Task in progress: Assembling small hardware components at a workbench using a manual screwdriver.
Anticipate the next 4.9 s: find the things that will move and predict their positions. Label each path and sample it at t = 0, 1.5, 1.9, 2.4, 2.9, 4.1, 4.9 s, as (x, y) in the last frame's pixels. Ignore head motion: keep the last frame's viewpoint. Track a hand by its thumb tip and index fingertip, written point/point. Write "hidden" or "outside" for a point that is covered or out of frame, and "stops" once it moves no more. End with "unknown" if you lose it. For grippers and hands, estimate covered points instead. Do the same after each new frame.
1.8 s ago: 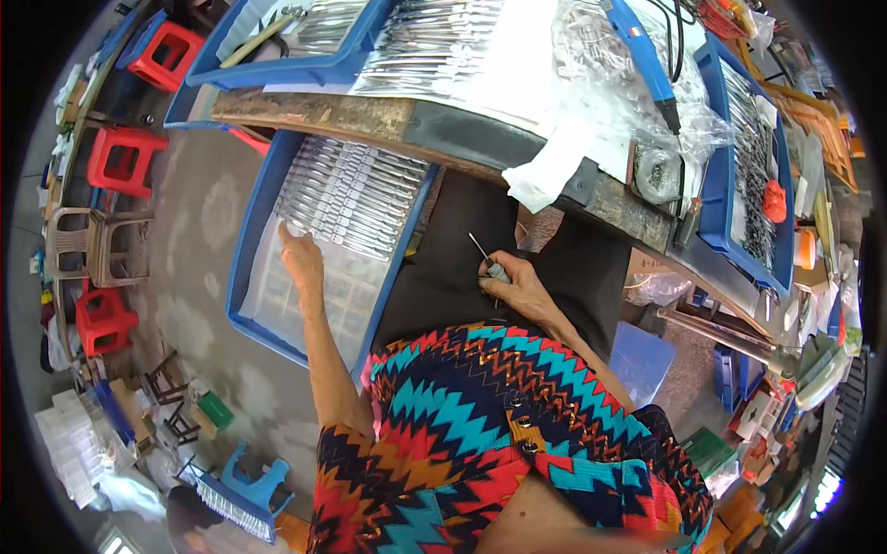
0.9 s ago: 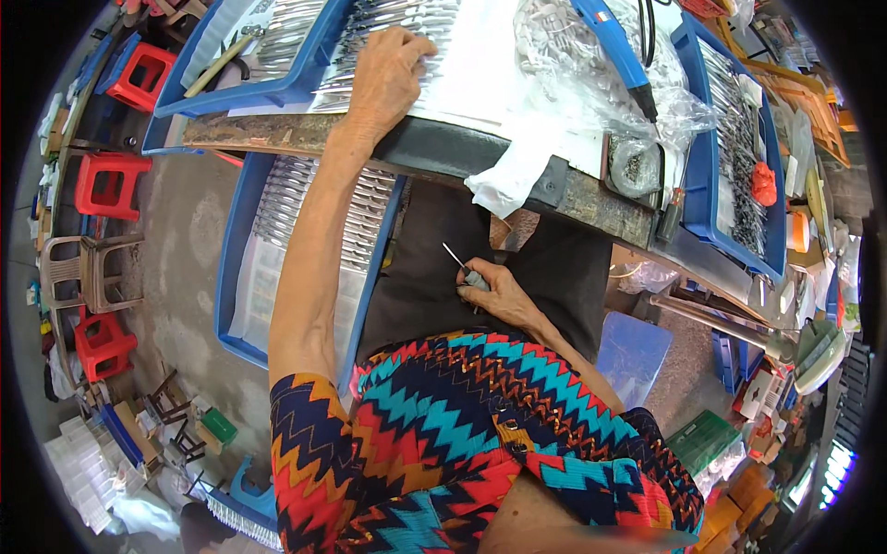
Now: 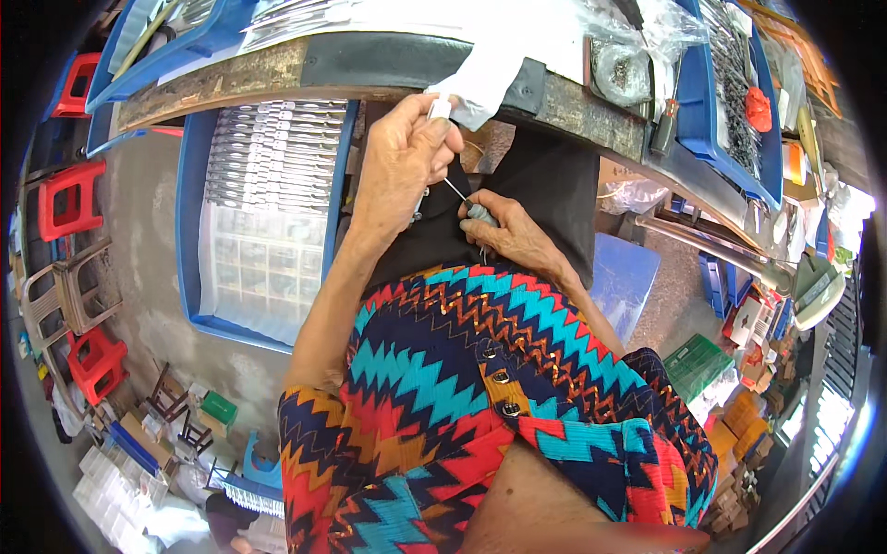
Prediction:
small screwdriver with grey wrapped handle: (475, 211) (541, 74) (523, 138) (522, 138) (523, 137) (527, 160) (512, 140)
silver drawing compass: (431, 145) (459, 133) (451, 157) (450, 161) (457, 133) (459, 119) (469, 120)
left hand: (448, 113)/(457, 100) (473, 122)/(479, 114) (468, 120)/(478, 117) (465, 123)/(477, 121) (471, 119)/(481, 118) (469, 115)/(473, 121) (476, 129)/(467, 120)
right hand: (465, 224)/(466, 219) (532, 94)/(533, 63) (526, 150)/(506, 123) (526, 144)/(501, 119) (527, 144)/(504, 119) (528, 172)/(518, 145) (535, 181)/(517, 139)

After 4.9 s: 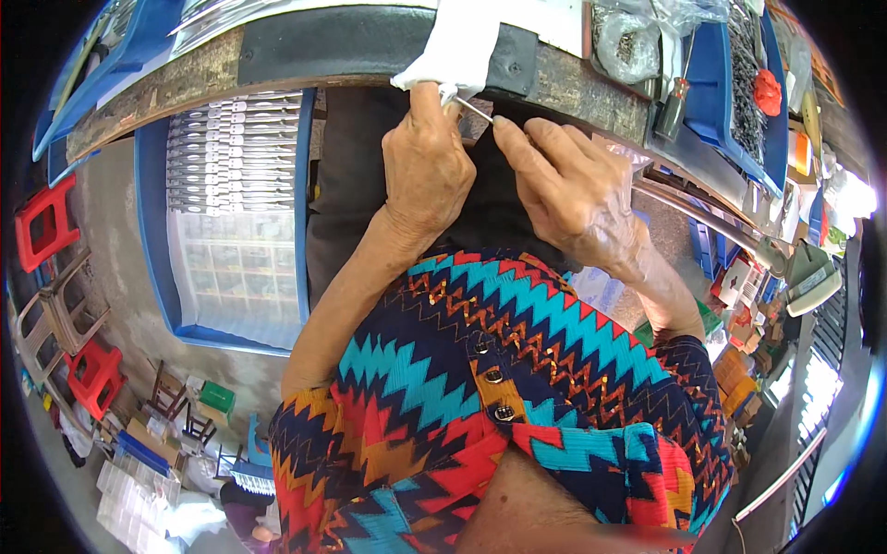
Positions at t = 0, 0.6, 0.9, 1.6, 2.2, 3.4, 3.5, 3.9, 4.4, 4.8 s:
small screwdriver with grey wrapped handle: (499, 126) (525, 143) (517, 134) (512, 137) (501, 130) (512, 142) (510, 141) (510, 146) (489, 169) (433, 175)
silver drawing compass: (446, 100) (447, 100) (442, 93) (438, 92) (443, 88) (443, 88) (441, 81) (432, 79) (385, 171) (386, 182)
left hand: (455, 110)/(444, 100) (453, 110)/(443, 97) (449, 96)/(443, 97) (451, 89)/(444, 92) (450, 92)/(441, 85) (450, 107)/(437, 98) (455, 103)/(436, 94) (437, 84)/(427, 80) (394, 141)/(403, 123) (373, 150)/(382, 139)
right hand: (525, 172)/(505, 126) (525, 154)/(513, 127) (518, 147)/(502, 126) (514, 154)/(498, 126) (513, 162)/(500, 127) (514, 155)/(498, 128) (523, 144)/(496, 123) (521, 150)/(491, 127) (480, 184)/(467, 167) (404, 195)/(417, 182)

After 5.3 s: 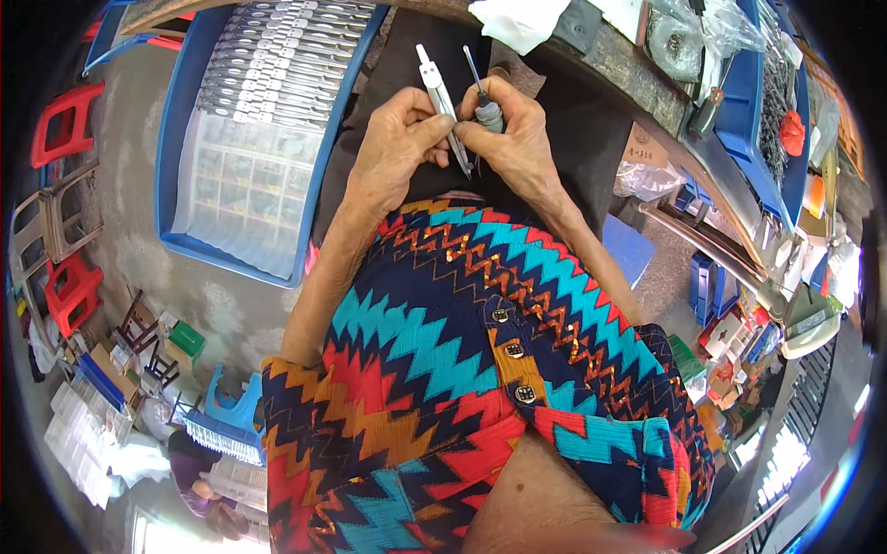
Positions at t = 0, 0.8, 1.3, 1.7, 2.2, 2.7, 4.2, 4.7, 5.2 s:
small screwdriver with grey wrapped handle: (488, 112) (486, 124) (479, 116) stops
silver drawing compass: (445, 111) (432, 130) (410, 124) (221, 168) (255, 154) (265, 147) (257, 145) (257, 149) (251, 143)
left hand: (448, 118)/(448, 118) (445, 131)/(442, 145) (434, 127)/(435, 135) (271, 134)/(270, 142) (287, 134)/(287, 143) (291, 130)/(292, 141) (290, 138)/(265, 134) (287, 133)/(262, 131) (250, 123)/(249, 119)
right hand: (462, 127)/(467, 116) (458, 138)/(466, 125) (449, 131)/(458, 121) (448, 136)/(456, 132) stops

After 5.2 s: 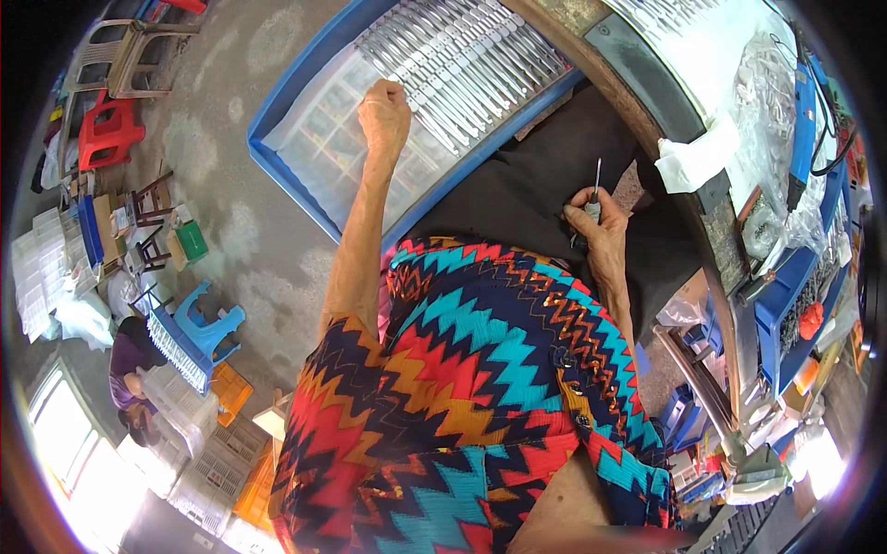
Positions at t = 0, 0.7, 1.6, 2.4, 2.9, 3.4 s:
small screwdriver with grey wrapped handle: (593, 208) (592, 210) (579, 221) (569, 235) (570, 244) (591, 233)
silver drawing compass: (423, 120) (430, 102) stops
left hand: (395, 91)/(395, 87) (397, 98)/(399, 89) (536, 16)/(544, 12) (635, 6)/outside outside (666, 121)/(661, 124)
right hand: (570, 209)/(574, 208) (569, 211)/(573, 212) (559, 227)/(565, 225) (554, 245)/(557, 237) (559, 256)/(565, 230) (579, 243)/(591, 213)

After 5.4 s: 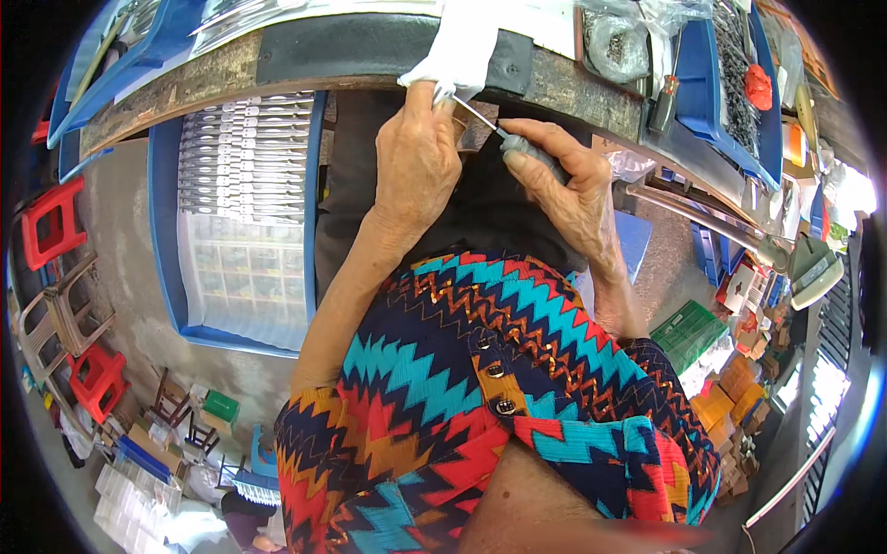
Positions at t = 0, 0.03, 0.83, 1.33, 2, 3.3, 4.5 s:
small screwdriver with grey wrapped handle: (514, 144) (514, 144) (506, 134) (513, 140) (488, 133) (491, 131) (501, 140)
silver drawing compass: (443, 97) (443, 97) (453, 101) (445, 91) (436, 89) (436, 79) (452, 81)
left hand: (448, 98)/(444, 99) (448, 99)/(445, 98) (457, 110)/(446, 94) (454, 106)/(439, 95) (442, 95)/(433, 85) (442, 91)/(426, 82) (467, 102)/(442, 93)
right hand: (510, 162)/(510, 131) (511, 162)/(511, 130) (522, 175)/(496, 128) (527, 136)/(499, 127) (496, 140)/(478, 123) (492, 140)/(478, 116) (502, 155)/(486, 120)

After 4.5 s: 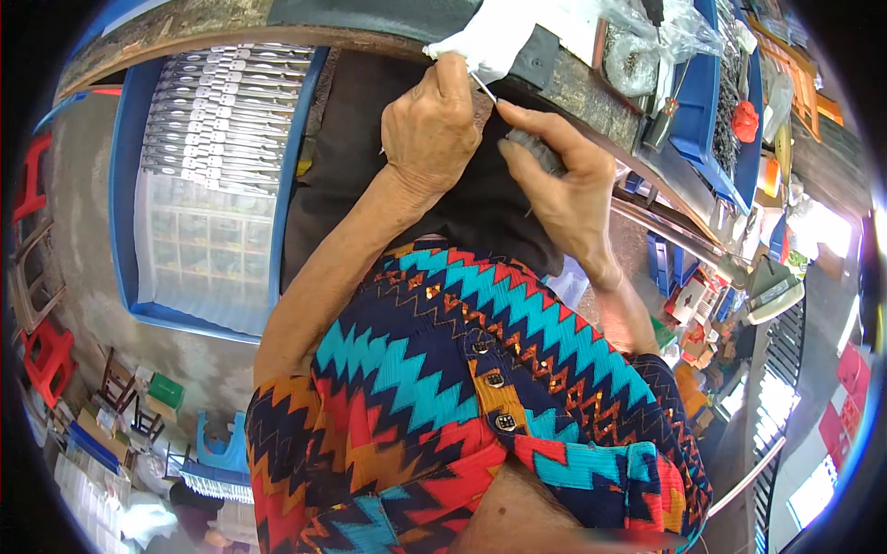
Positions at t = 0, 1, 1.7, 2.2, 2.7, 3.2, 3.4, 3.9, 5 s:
small screwdriver with grey wrapped handle: (516, 134) (493, 122) (499, 127) (504, 161) (447, 156) (445, 155) (444, 159) (445, 162) (424, 159)
silver drawing compass: (468, 66) (454, 64) (450, 56) (423, 97) (405, 152) (402, 157) (402, 160) (393, 172) (226, 210)
left hand: (478, 91)/(457, 76) (455, 85)/(445, 63) (452, 65)/(442, 55) (435, 104)/(443, 99) (410, 127)/(412, 115) (407, 162)/(407, 153) (409, 176)/(405, 177) (404, 184)/(401, 191) (230, 210)/(230, 215)
right hand: (512, 150)/(504, 112) (496, 128)/(482, 104) (514, 131)/(485, 103) (509, 163)/(478, 140) (422, 176)/(428, 158) (424, 176)/(427, 158) (423, 178)/(428, 161) (417, 183)/(427, 167) (399, 177)/(406, 168)

